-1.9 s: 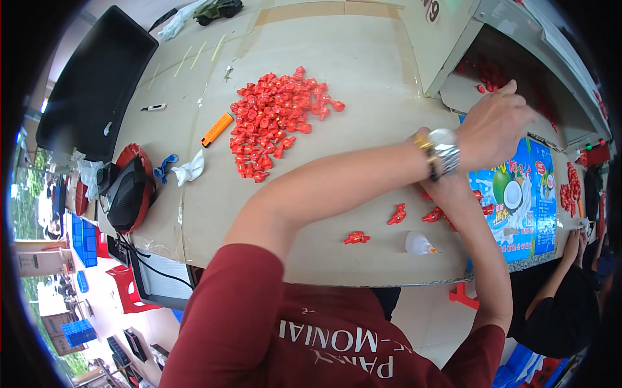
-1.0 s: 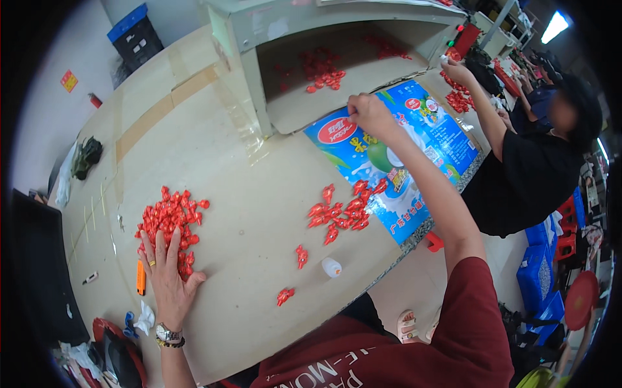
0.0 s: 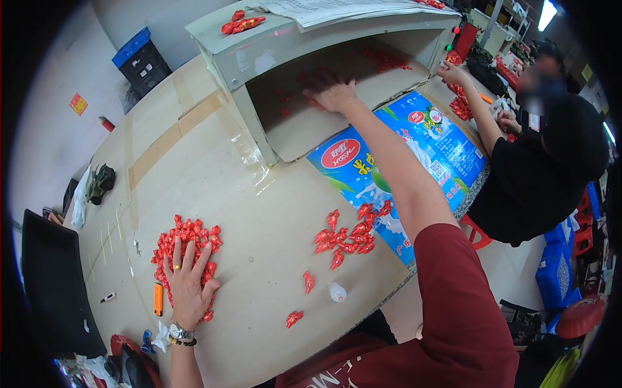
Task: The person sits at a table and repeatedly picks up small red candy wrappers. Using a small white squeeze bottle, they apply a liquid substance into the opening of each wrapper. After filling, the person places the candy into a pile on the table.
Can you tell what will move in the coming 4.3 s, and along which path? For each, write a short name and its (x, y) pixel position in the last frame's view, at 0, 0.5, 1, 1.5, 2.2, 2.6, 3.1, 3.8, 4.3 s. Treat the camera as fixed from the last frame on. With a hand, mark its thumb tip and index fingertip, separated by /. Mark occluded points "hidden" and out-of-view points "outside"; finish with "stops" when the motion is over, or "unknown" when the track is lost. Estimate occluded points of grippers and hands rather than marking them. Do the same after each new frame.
small heap of red pieces: (319, 85) (322, 86) (326, 84) (324, 81) (320, 92) (320, 92) (330, 96) hidden hidden
left hand: (223, 281)/(206, 248) (220, 277)/(203, 243) (206, 311)/(187, 273) unknown
right hand: (304, 95)/(309, 77) (289, 103)/(289, 86) (287, 103)/(289, 91) (299, 94)/(304, 77) (300, 46)/(299, 30) (305, 52)/(308, 38) (318, 81)/(329, 88) (350, 71)/(358, 72) (367, 70)/(373, 66)

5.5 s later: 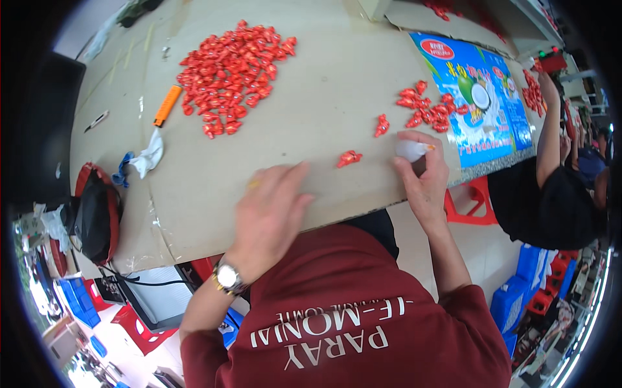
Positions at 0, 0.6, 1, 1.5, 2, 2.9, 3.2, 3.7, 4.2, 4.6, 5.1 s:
small white squeeze bottle: (411, 149) (449, 149) (375, 122) (336, 125) (343, 143) (324, 179) (323, 178) (322, 179) (320, 182) stops
small red candy-like piece: hidden hidden (211, 130) (225, 129) (244, 154) (270, 173) (272, 174) stops
left hand: (303, 199)/(303, 171) (384, 118)/(383, 92) (215, 148)/(200, 131) (229, 137)/(216, 127) (251, 160)/(243, 149) (264, 179)/(277, 169) (265, 179)/(278, 171) (269, 179)/(276, 171) (270, 177)/(278, 167) stops
right hand: (400, 162)/(410, 136) (444, 149)/(449, 131) (368, 128)/(366, 103) (330, 131)/(326, 103) (340, 156)/(350, 115) (328, 187)/(336, 167) (327, 186)/(332, 166) (328, 184)/(330, 169) (326, 189)/(331, 173) stops

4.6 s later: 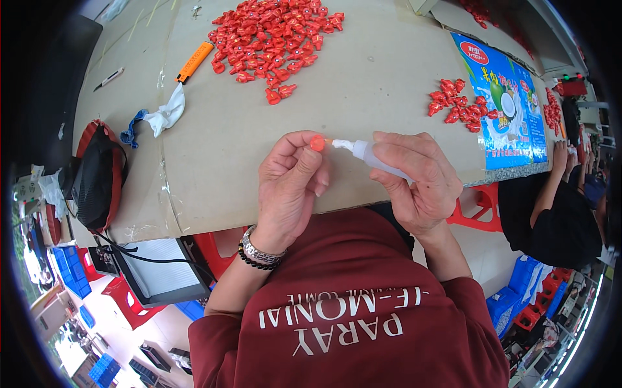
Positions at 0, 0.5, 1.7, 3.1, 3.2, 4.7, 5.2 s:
small white squeeze bottle: (376, 156) (377, 156) (378, 163) (189, 10) (183, 19) (168, 39) (168, 39)
orange lighter: (195, 62) (195, 62) (195, 62) (195, 62) (195, 62) (170, 10) (164, 10)
small red candy-like piece: (318, 144) (317, 141) (313, 150) (303, 98) (298, 99) (319, 116) (320, 114)
left hand: (314, 147)/(321, 138) (312, 146)/(319, 138) (295, 138)/(315, 161) (292, 76)/(301, 113) (290, 77)/(299, 115) (313, 94)/(322, 131) (315, 92)/(320, 129)
right hand: (372, 166)/(384, 150) (372, 168)/(386, 150) (373, 179)/(389, 154) (194, 28)/(190, 16) (189, 32)/(186, 20) (178, 18)/(195, 1) (180, 13)/outside

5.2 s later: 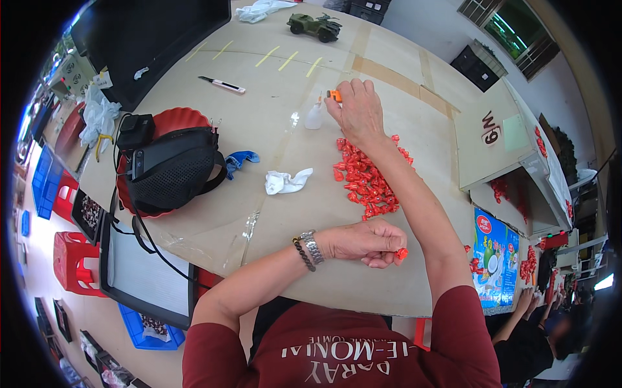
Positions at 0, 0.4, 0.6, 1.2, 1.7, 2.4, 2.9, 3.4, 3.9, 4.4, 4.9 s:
small white squeeze bottle: (314, 116) (314, 116) (314, 116) (314, 116) (314, 116) (314, 116) (309, 114) (285, 143) (279, 145) (312, 129) (312, 135)
orange lighter: (335, 96) (334, 94) (335, 94) (337, 92) (337, 96) (310, 159) (303, 161) stops
small red candy-like piece: (401, 254) (401, 254) (401, 254) (402, 254) (401, 254) (399, 267) (396, 279) (399, 276) (398, 276) (387, 274) (384, 275)
left hand: (407, 241)/(394, 261) (406, 241)/(394, 262) (406, 240)/(394, 262) (406, 242)/(394, 262) (406, 241)/(394, 262) (405, 259)/(393, 275) (405, 268)/(388, 283) (406, 266)/(390, 282) (405, 266)/(391, 281) (396, 264)/(380, 278) (392, 263)/(378, 278)

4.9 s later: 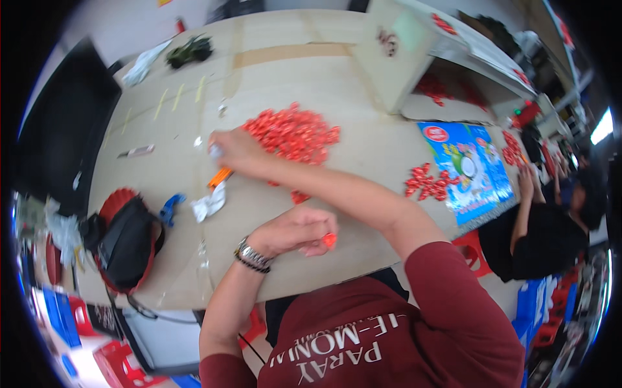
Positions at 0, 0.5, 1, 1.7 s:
small white squeeze bottle: (216, 150) (284, 137) (342, 198) (342, 198)
small red candy-like piece: (329, 240) (301, 231) (263, 181) (244, 177)
small heap of red pieces: (434, 89) (434, 89) (434, 89) (422, 87)
left hand: (328, 225)/(328, 244) (298, 217)/(300, 237) (258, 174)/(269, 189) (242, 169)/(251, 184)
right hand: (223, 160)/(215, 148) (280, 149)/(280, 130) (358, 193)/(350, 173) (406, 80)/(410, 71)

